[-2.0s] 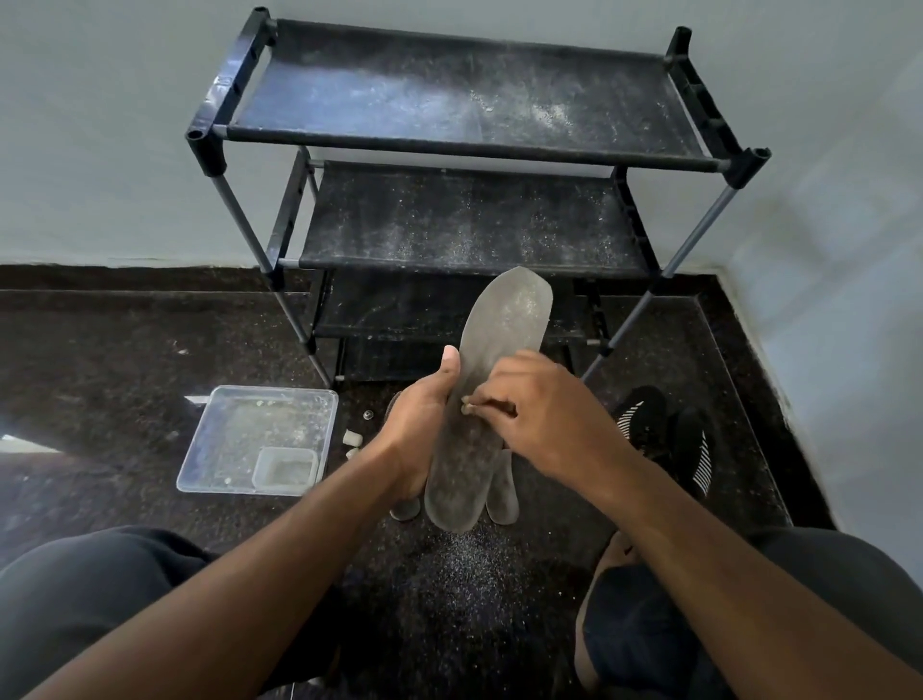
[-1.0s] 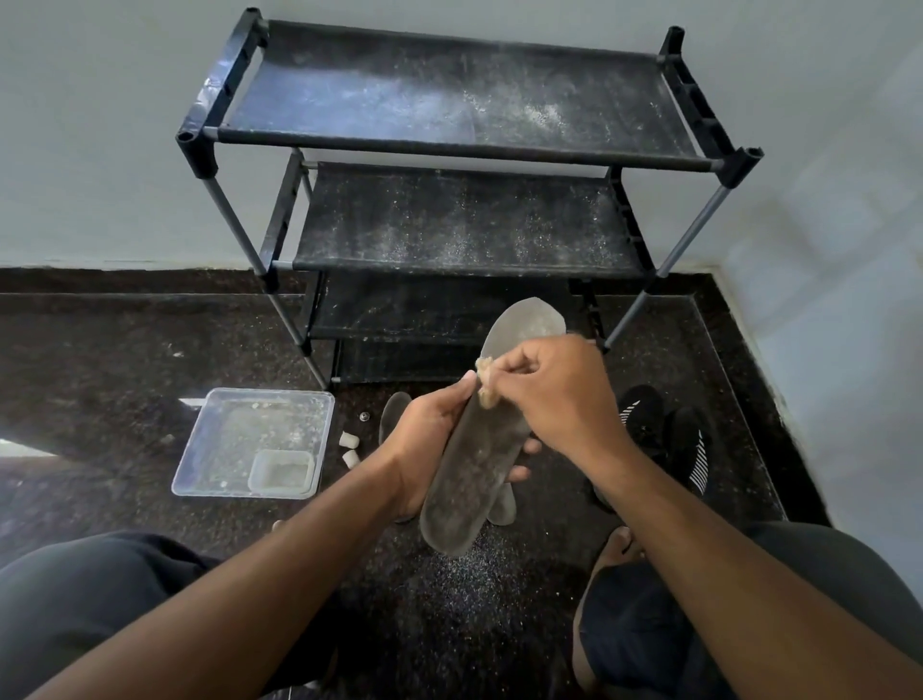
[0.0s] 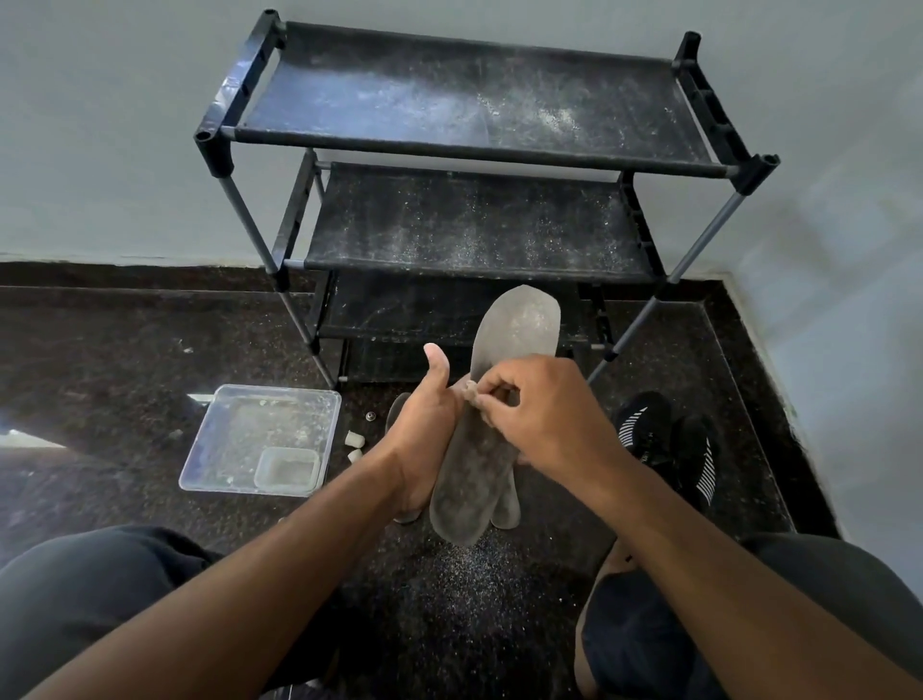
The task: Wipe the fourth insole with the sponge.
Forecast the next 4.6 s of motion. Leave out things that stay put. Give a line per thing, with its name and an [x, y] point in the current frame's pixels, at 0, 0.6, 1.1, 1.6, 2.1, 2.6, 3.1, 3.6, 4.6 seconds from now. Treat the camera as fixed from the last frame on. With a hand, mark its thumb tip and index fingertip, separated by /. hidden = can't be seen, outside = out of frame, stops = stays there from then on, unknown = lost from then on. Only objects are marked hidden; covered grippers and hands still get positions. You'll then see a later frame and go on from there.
gray shoe insole: [489, 416] [494, 426] [499, 431] [485, 407] [488, 411] [484, 398] [480, 401] [487, 402] [474, 385]
small worn beige sponge: [469, 391] [488, 375] [499, 356] [471, 383] [497, 361] [503, 349] [479, 387] [504, 354] [487, 373]
left hand: [436, 341]/[522, 376] [479, 368]/[536, 401] [489, 369]/[534, 404] [460, 348]/[514, 374] [461, 352]/[519, 376] [455, 342]/[507, 368] [456, 341]/[505, 372] [461, 346]/[515, 377] [436, 333]/[483, 358]
right hand: [471, 395]/[471, 393] [494, 383]/[491, 385] [508, 348]/[507, 364] [466, 400]/[456, 368] [507, 357]/[491, 371] [514, 363]/[505, 363] [486, 376]/[477, 374] [507, 357]/[499, 342] [484, 375]/[498, 385]

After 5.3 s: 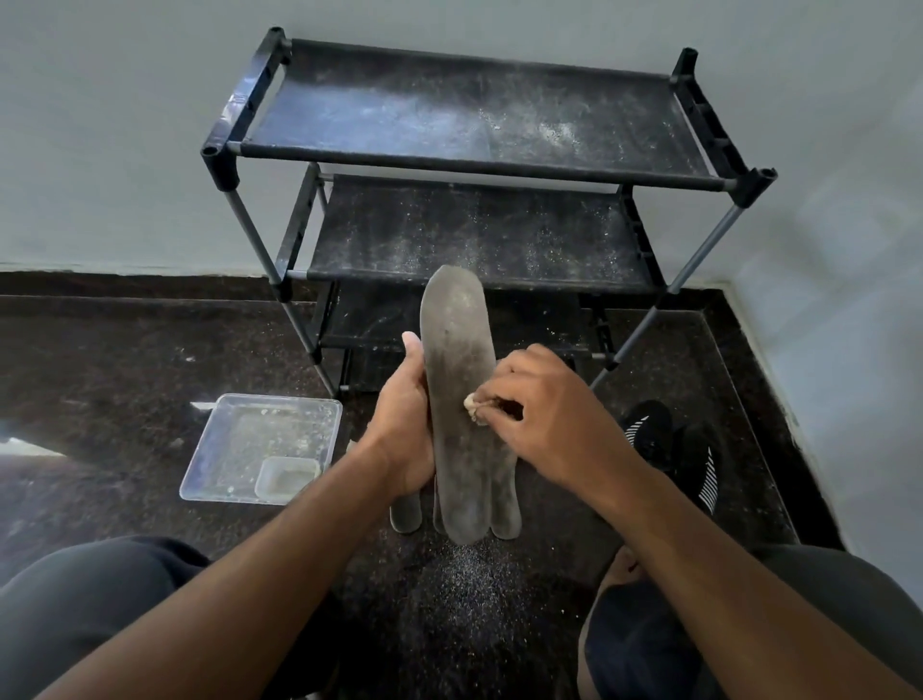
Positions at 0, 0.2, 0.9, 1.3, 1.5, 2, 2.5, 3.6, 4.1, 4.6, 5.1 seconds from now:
gray shoe insole: [461, 404] [475, 422] [486, 465] [488, 467] [482, 466] [485, 470] [481, 471] [477, 462] [475, 445] [471, 441] [473, 433]
small worn beige sponge: [473, 407] [461, 413] [495, 367] [496, 362] [477, 384] [511, 352] [490, 368] [523, 350] [501, 360] [475, 394] [514, 361]
left hand: [408, 333]/[486, 363] [424, 339]/[494, 373] [471, 360]/[530, 394] [480, 364]/[537, 395] [477, 365]/[531, 390] [485, 369]/[541, 404] [486, 373]/[538, 409] [479, 364]/[537, 395] [465, 354]/[522, 388] [455, 351]/[513, 385] [450, 347]/[511, 379]
right hand: [478, 407]/[477, 400] [462, 412]/[461, 407] [501, 366]/[499, 367] [504, 364]/[505, 362] [480, 386]/[482, 384] [518, 354]/[518, 355] [504, 366]/[497, 368] [525, 349]/[521, 346] [506, 362]/[503, 356] [479, 391]/[477, 391] [515, 361]/[515, 367]

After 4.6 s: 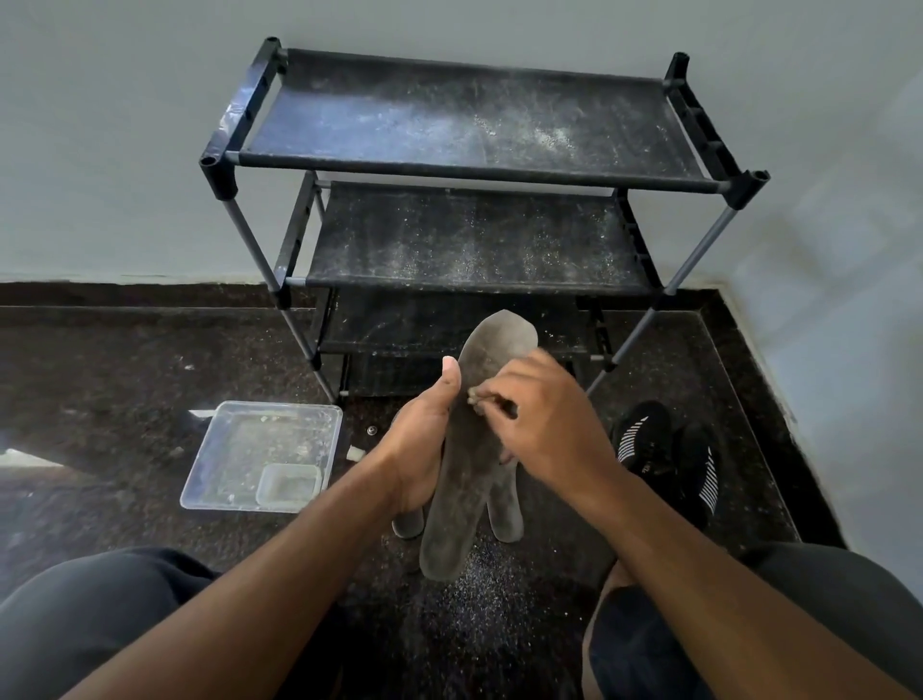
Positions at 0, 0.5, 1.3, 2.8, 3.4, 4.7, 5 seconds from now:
gray shoe insole: [472, 445] [474, 437] [473, 473] [481, 484] [480, 487] [471, 482] [465, 478]
small worn beige sponge: [475, 398] [513, 364] [508, 364] [514, 351] [500, 355] [502, 354] [483, 363]
right hand: [479, 396]/[477, 395] [515, 365]/[515, 370] [511, 365]/[510, 367] [520, 356]/[514, 354] [510, 357]/[502, 356] [511, 357]/[506, 351] [492, 368]/[486, 363]

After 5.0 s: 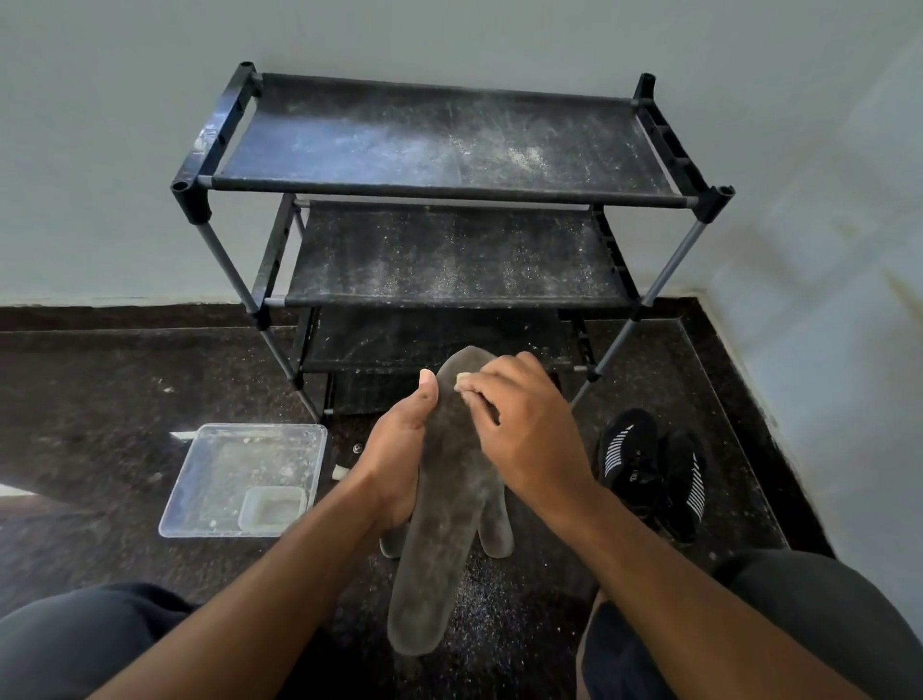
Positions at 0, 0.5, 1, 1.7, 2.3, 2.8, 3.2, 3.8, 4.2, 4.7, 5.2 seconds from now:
gray shoe insole: [447, 498] [450, 492] [452, 499] [449, 493] [440, 475] [436, 471] [434, 461] [451, 418] [462, 433] [461, 440] [459, 441]
small worn beige sponge: [463, 381] [489, 369] [466, 379] [453, 396] [474, 384] [448, 420] [460, 426] [479, 392] [483, 383] [467, 385] [446, 403]
left hand: [433, 372]/[487, 401] [427, 368]/[481, 394] [433, 370]/[486, 396] [428, 368]/[481, 396] [403, 360]/[460, 390] [394, 360]/[454, 392] [380, 355]/[446, 377] [418, 355]/[477, 393] [432, 365]/[499, 408] [434, 369]/[496, 405] [446, 369]/[499, 404]
right hand: [472, 386]/[465, 381] [489, 374]/[486, 372] [475, 382]/[475, 379] [461, 399]/[457, 396] [477, 390]/[476, 386] [453, 426]/[449, 419] [461, 425]/[470, 411] [488, 386]/[490, 372] [489, 380]/[487, 378] [466, 392]/[468, 396] [458, 397]/[458, 402]

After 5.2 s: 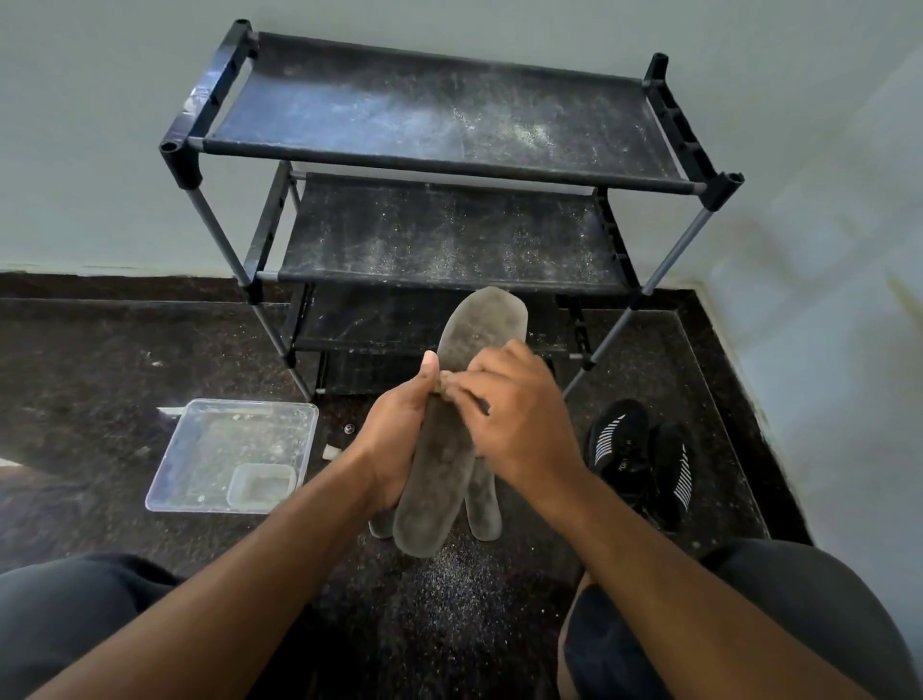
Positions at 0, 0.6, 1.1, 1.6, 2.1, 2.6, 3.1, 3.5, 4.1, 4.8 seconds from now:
gray shoe insole: [453, 423] [456, 433] [461, 436] [456, 432] [456, 434] [452, 423] [450, 402] [457, 381] [436, 366] [457, 340]
small worn beige sponge: [441, 384] [455, 365] [483, 341] [451, 357] [497, 346] [456, 373] [421, 415] [436, 401] [413, 416] [429, 391]
left hand: [442, 350]/[494, 387] [460, 363]/[506, 386] [463, 369]/[508, 390] [457, 366]/[500, 386] [456, 363]/[500, 377] [441, 362]/[484, 381] [426, 350]/[486, 382] [429, 343]/[492, 372] [404, 333]/[470, 359] [417, 319]/[497, 349]
right hand: [453, 378]/[453, 384] [464, 368]/[460, 375] [490, 344]/[487, 346] [467, 362]/[461, 366] [510, 347]/[501, 348] [470, 370]/[468, 377] [427, 410]/[432, 417] [445, 388]/[448, 401] [429, 420]/[421, 403] [452, 392]/[441, 389]

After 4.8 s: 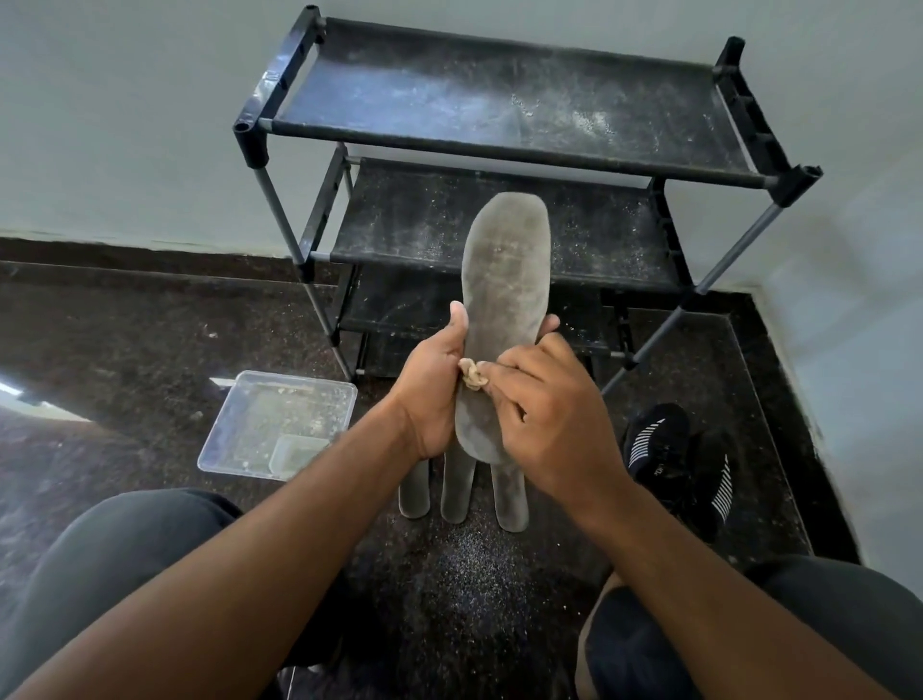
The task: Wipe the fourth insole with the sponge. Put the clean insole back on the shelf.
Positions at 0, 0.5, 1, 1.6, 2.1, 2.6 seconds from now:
gray shoe insole: [502, 326] [473, 322] [463, 308] [494, 364] [585, 437] [579, 459]
small worn beige sponge: [472, 374] [435, 413] [472, 377] hidden hidden hidden
left hand: [463, 303]/[541, 339] [441, 292]/[527, 318] [428, 290]/[518, 310] [459, 335]/[515, 356] [545, 407]/[569, 427] [567, 462]/[577, 466]
right hand: [495, 376]/[484, 373] [455, 414]/[452, 421] [485, 382]/[489, 395] [560, 376]/[545, 403] [589, 435]/[604, 447] [605, 470]/[607, 471]

